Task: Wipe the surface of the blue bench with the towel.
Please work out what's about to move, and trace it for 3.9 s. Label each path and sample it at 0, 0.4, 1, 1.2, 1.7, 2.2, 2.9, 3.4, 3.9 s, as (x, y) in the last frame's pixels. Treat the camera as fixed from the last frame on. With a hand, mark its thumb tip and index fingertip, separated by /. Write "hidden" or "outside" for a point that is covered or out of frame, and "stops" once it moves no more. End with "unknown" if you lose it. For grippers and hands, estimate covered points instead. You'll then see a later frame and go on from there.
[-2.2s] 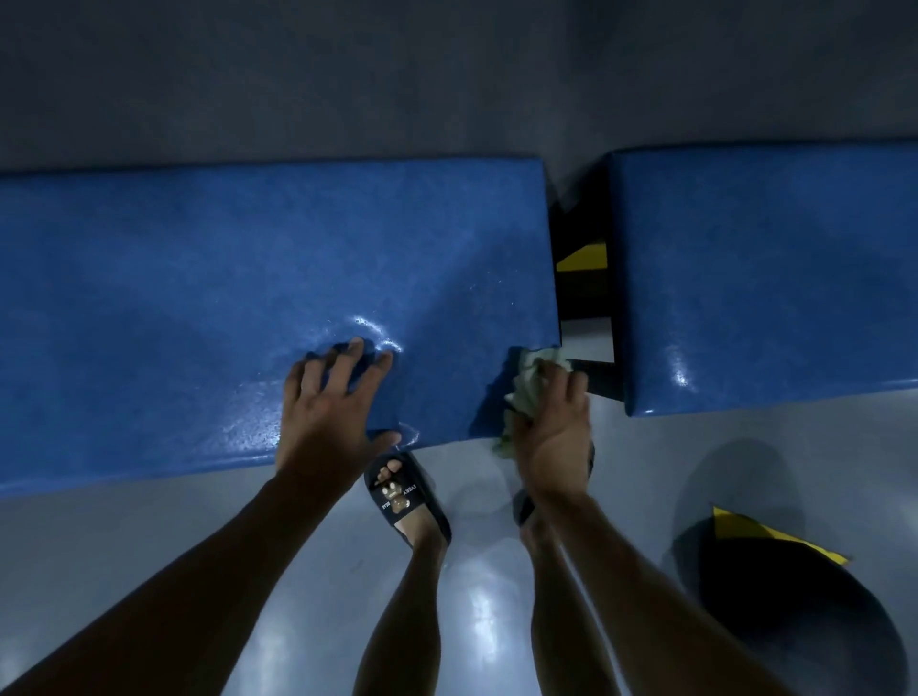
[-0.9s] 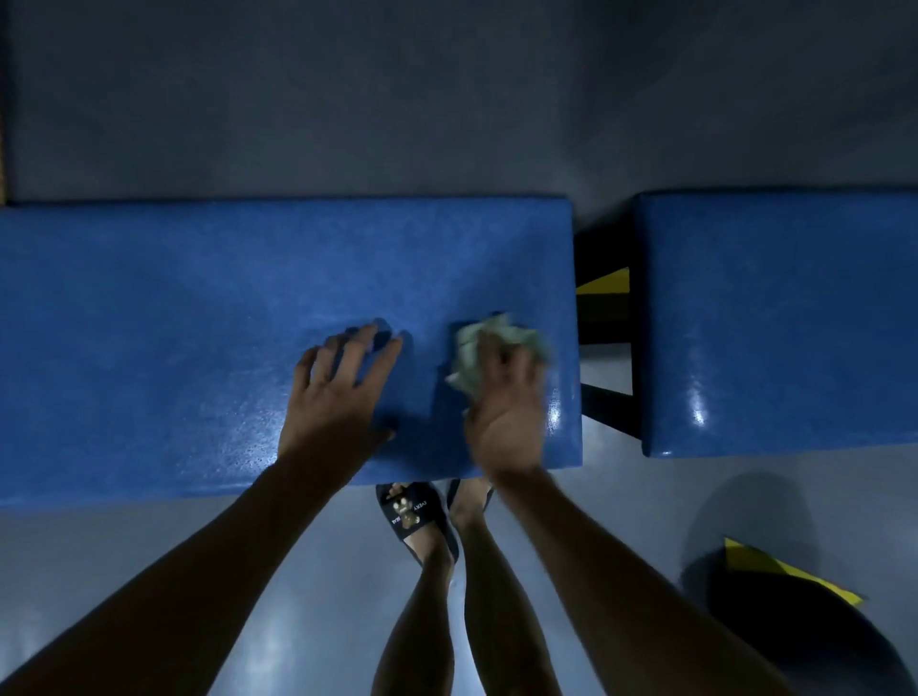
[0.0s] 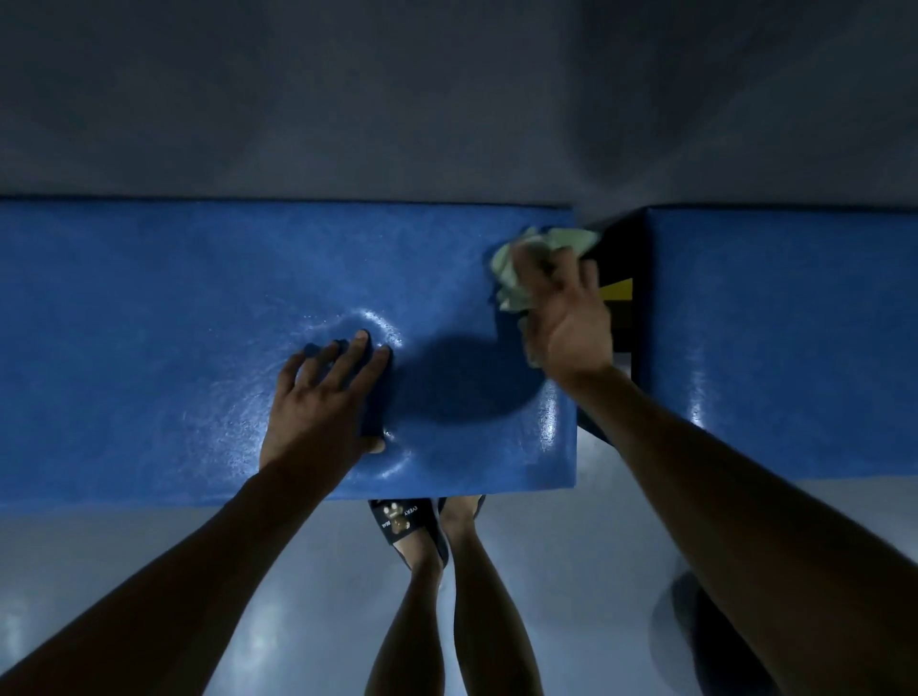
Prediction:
light green towel: (534, 263) (451, 300) (474, 238) (528, 221) (564, 229) (553, 236) (447, 229) (402, 236) (236, 260)
left hand: (374, 459)/(377, 355) (374, 463)/(377, 356) (374, 462)/(376, 354) (374, 462)/(376, 354) (374, 460)/(376, 355) (376, 460)/(374, 357) (243, 429)/(235, 323) (245, 430)/(236, 324) (245, 430)/(236, 333)
right hand: (533, 321)/(518, 254) (484, 343)/(440, 287) (490, 283)/(461, 223) (537, 263)/(528, 204) (584, 267)/(574, 201) (567, 281)/(565, 224) (470, 258)/(454, 204) (430, 281)/(399, 220) (258, 313)/(234, 269)

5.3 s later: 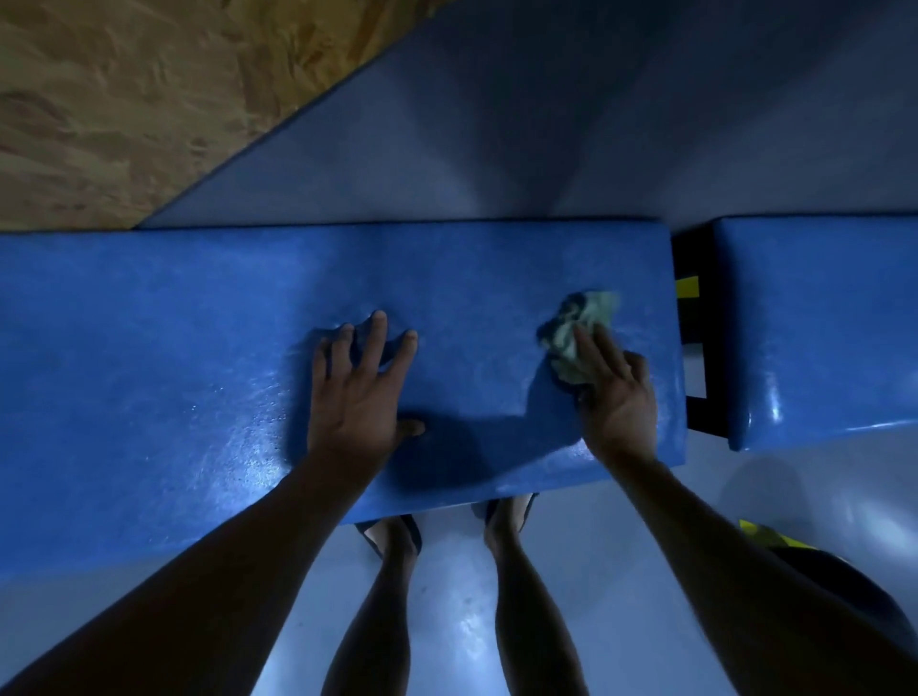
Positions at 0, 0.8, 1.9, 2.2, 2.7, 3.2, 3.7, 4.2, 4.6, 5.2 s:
light green towel: (578, 333) (476, 418) (640, 455) (511, 483) (641, 448) (661, 430) (392, 487) (469, 452) (486, 429) (427, 473)
left hand: (422, 430)/(403, 336) (421, 422)/(408, 334) (391, 491)/(387, 422) (390, 494)/(388, 424) (390, 491)/(387, 422) (373, 514)/(379, 446) (257, 542)/(258, 473) (250, 523)/(255, 470) stops
right hand: (597, 390)/(580, 330) (473, 482)/(459, 422) (601, 500)/(642, 443) (541, 529)/(512, 474) (626, 500)/(628, 436) (656, 456)/(668, 416) (390, 548)/(377, 496) (442, 507)/(462, 444) (509, 475)/(495, 424) (463, 474)/(441, 463)

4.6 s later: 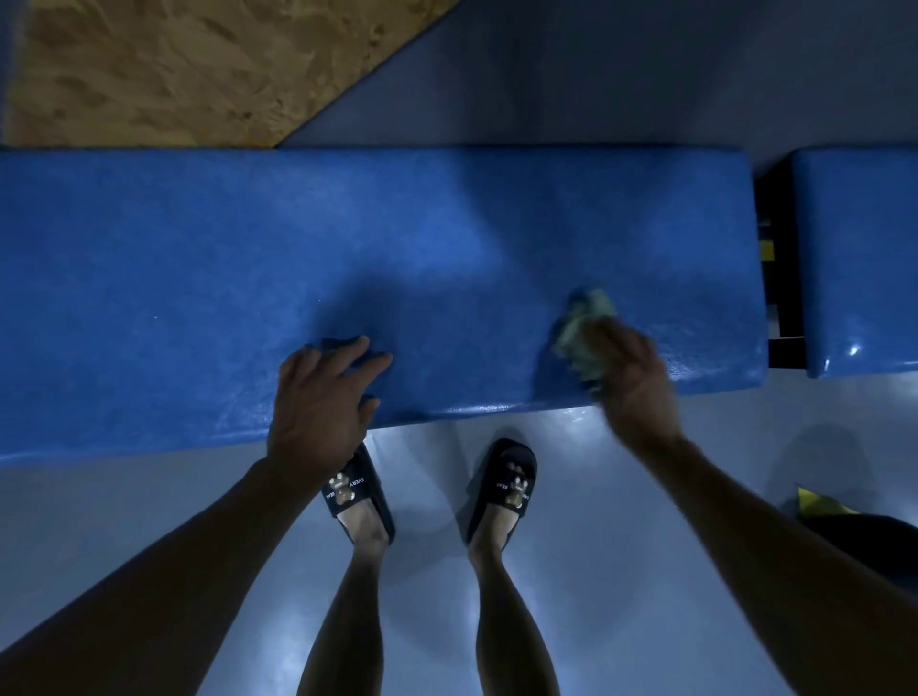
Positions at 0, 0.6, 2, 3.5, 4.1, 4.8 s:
light green towel: (584, 332) (533, 366) (601, 404) (536, 357) (609, 335) (604, 345)
right hand: (607, 373)/(593, 326) (566, 368)/(548, 354) (619, 417)/(618, 393) (518, 371)/(543, 352) (585, 355)/(640, 303) (609, 348)/(628, 323)

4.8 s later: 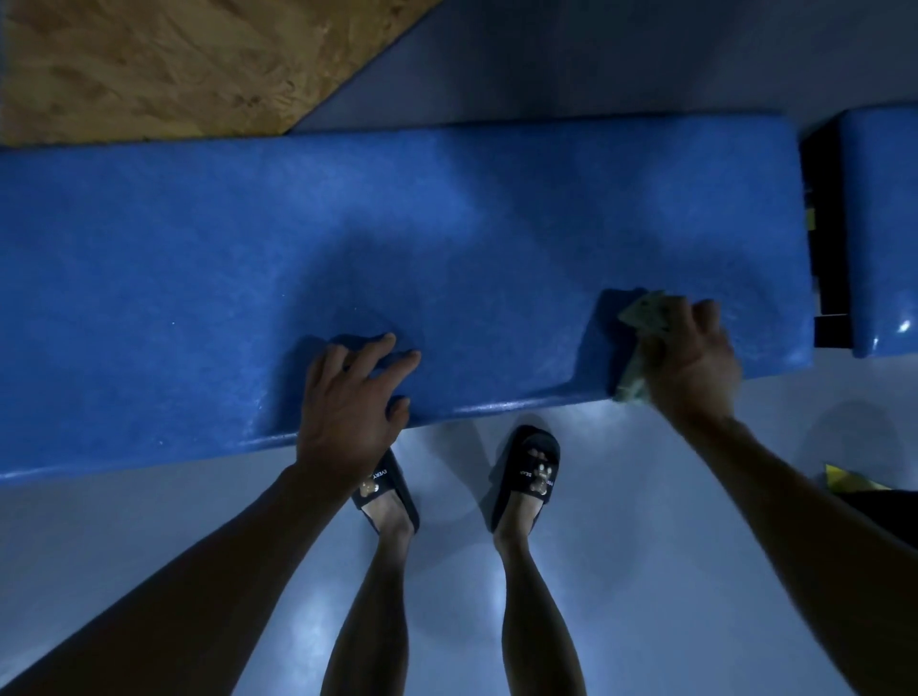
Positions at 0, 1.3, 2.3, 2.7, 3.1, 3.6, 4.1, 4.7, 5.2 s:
light green towel: (644, 334) (609, 278) (395, 226) (531, 148) (469, 153) (388, 158) (433, 139) (510, 133) (268, 164)
left hand: (400, 399)/(409, 354) (358, 368)/(350, 280) (353, 374)/(351, 284) (355, 375)/(351, 286) (354, 377)/(350, 288) (353, 380)/(348, 289) (355, 381)/(349, 290) (350, 382)/(348, 296) (209, 322)/(187, 231)
right hand: (650, 338)/(670, 310) (627, 283)/(631, 246) (421, 263)/(396, 212) (526, 178)/(546, 131) unknown

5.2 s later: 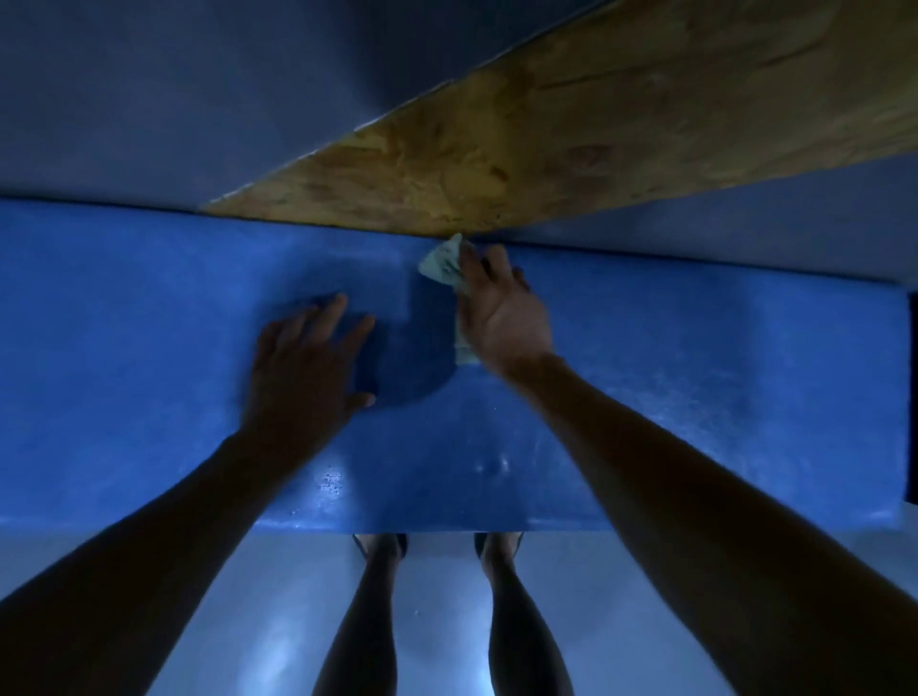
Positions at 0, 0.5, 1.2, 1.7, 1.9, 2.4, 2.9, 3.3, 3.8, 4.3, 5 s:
light green towel: (449, 273) (463, 254) (402, 304) (436, 335) (461, 365) (410, 406) (481, 446) (631, 487) (482, 511) (489, 496) (355, 496)
left hand: (364, 407)/(362, 321) (371, 397)/(363, 316) (365, 402)/(360, 323) (370, 394)/(365, 315) (374, 391)/(368, 314) (375, 391)/(369, 314) (366, 477)/(378, 412) (373, 494)/(386, 427) (373, 507)/(386, 432) (282, 528)/(295, 466) (209, 504)/(235, 459)
right hand: (459, 291)/(466, 247) (445, 274)/(466, 253) (404, 336)/(417, 288) (417, 375)/(451, 325) (481, 397)/(486, 344) (418, 452)/(422, 395) (473, 500)/(491, 440) (631, 534)/(658, 474) (510, 555)/(512, 488) (477, 534)/(517, 481) (349, 539)/(374, 479)

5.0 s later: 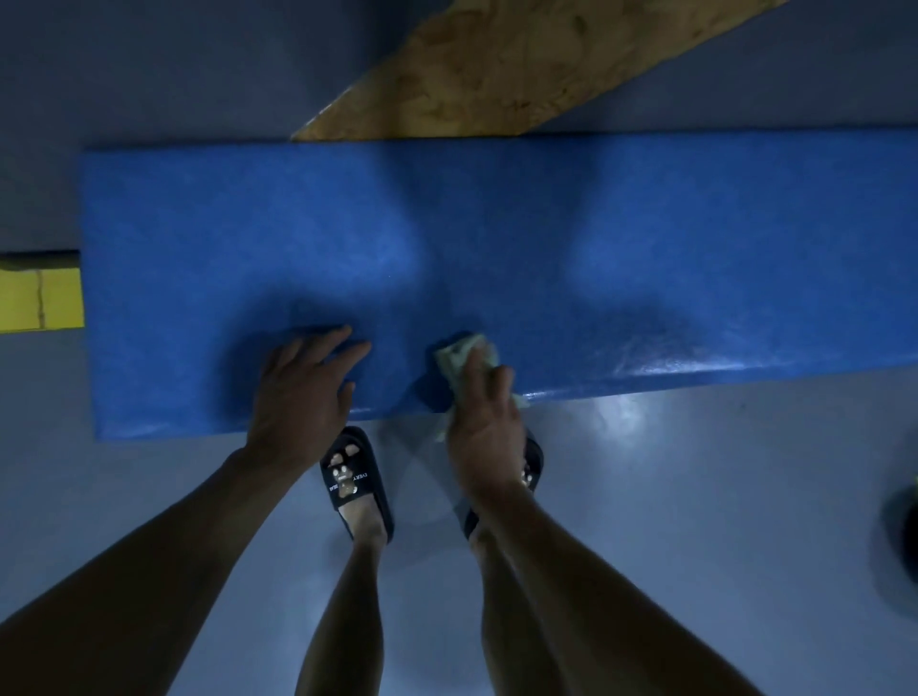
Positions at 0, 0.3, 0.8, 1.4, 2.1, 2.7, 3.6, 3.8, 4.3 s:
light green towel: (466, 366) (531, 342) (421, 389) (354, 375) (375, 353) (361, 306) (538, 215) (388, 214) (487, 167)
left hand: (343, 386)/(359, 344) (327, 366)/(350, 335) (320, 366)/(347, 331) (317, 372)/(339, 321) (322, 385)/(338, 317) (323, 386)/(300, 281) (321, 390)/(306, 286) (320, 394)/(304, 289) (303, 348)/(299, 251)
right hand: (467, 405)/(481, 348) (557, 364)/(552, 315) (433, 426)/(436, 361) (369, 414)/(368, 355) (401, 373)/(397, 319) (386, 332)/(386, 283) (538, 237)/(564, 199) (391, 252)/(406, 189) (486, 199)/(510, 149)

